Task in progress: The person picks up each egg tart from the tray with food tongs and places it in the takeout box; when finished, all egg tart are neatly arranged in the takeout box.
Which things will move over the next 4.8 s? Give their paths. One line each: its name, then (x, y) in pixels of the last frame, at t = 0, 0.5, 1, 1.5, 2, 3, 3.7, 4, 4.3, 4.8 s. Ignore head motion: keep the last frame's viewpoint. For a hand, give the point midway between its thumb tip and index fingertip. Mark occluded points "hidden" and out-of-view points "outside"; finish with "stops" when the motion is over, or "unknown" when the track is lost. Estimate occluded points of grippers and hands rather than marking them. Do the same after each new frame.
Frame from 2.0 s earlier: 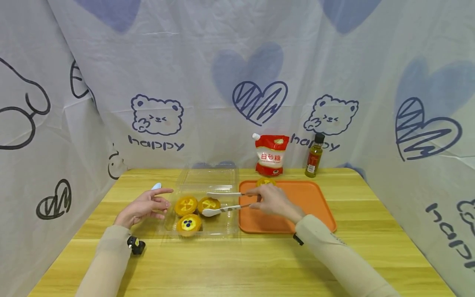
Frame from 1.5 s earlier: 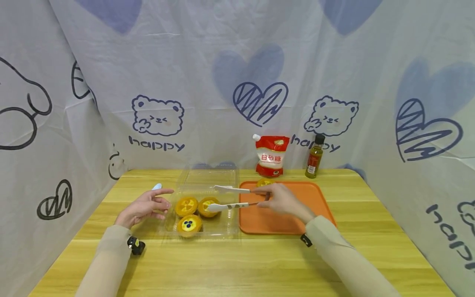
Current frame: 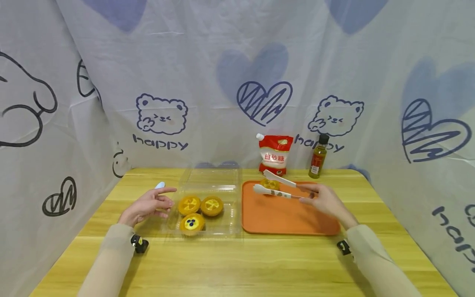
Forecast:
white-tipped food tongs: (293, 191) (301, 191) (300, 193) (296, 192) (297, 192) (288, 193) (281, 193) (275, 195) (268, 199) (261, 205)
egg tart with yellow fruit: (270, 186) (270, 186) (270, 186) (270, 186) (270, 185) (258, 184) (247, 186) (240, 190) (235, 195) (228, 207)
right hand: (293, 190) (301, 189) (300, 192) (295, 190) (297, 190) (289, 191) (281, 192) (277, 194) (271, 197) (264, 203)

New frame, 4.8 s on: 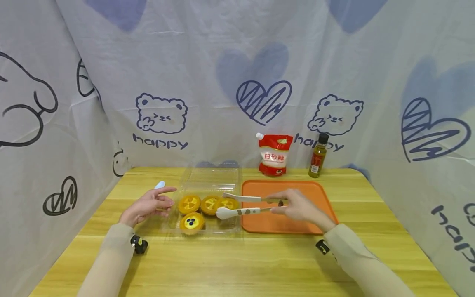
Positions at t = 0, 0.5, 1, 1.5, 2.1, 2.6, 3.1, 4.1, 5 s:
white-tipped food tongs: (260, 205) (255, 210) (255, 208) (258, 207) (259, 205) (265, 199) (282, 197) (317, 192) (341, 194)
egg tart with yellow fruit: (228, 206) (221, 218) (222, 220) stops
right hand: (263, 203) (257, 206) (256, 205) (259, 203) (260, 201) (267, 198) (282, 197) (314, 198) (337, 202)

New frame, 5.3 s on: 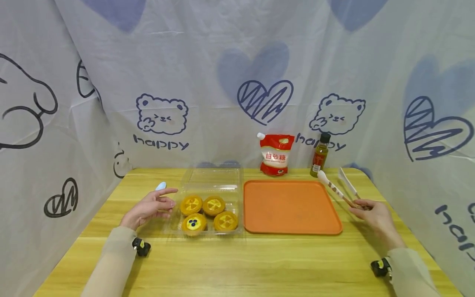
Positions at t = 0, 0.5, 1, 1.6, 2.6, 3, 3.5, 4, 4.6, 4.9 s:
left hand: (178, 194) (178, 194) (178, 194) (178, 194) (178, 194) (178, 192) (181, 186) (184, 183) stops
right hand: (343, 202) (347, 204) (347, 206) (349, 207) (333, 193) (304, 192) (276, 193) (251, 194) (241, 185) (238, 184)

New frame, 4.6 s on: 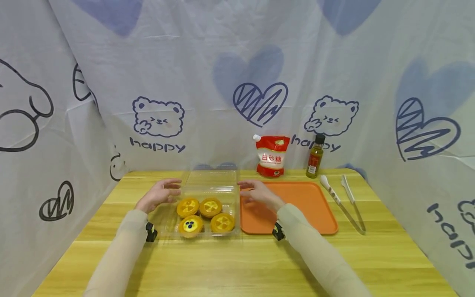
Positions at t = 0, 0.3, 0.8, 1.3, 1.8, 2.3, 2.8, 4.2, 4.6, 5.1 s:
clear plastic takeout box: (208, 210) (208, 209) (208, 207) (208, 200) (207, 198) (207, 198) (207, 198) (205, 204) stops
left hand: (182, 184) (183, 183) (182, 180) (176, 170) (175, 169) (175, 170) (174, 172) (172, 187) (173, 192) (173, 198)
right hand: (237, 187) (234, 185) (236, 181) (237, 173) (237, 174) (237, 174) (236, 176) (236, 185) (234, 189) (236, 195)

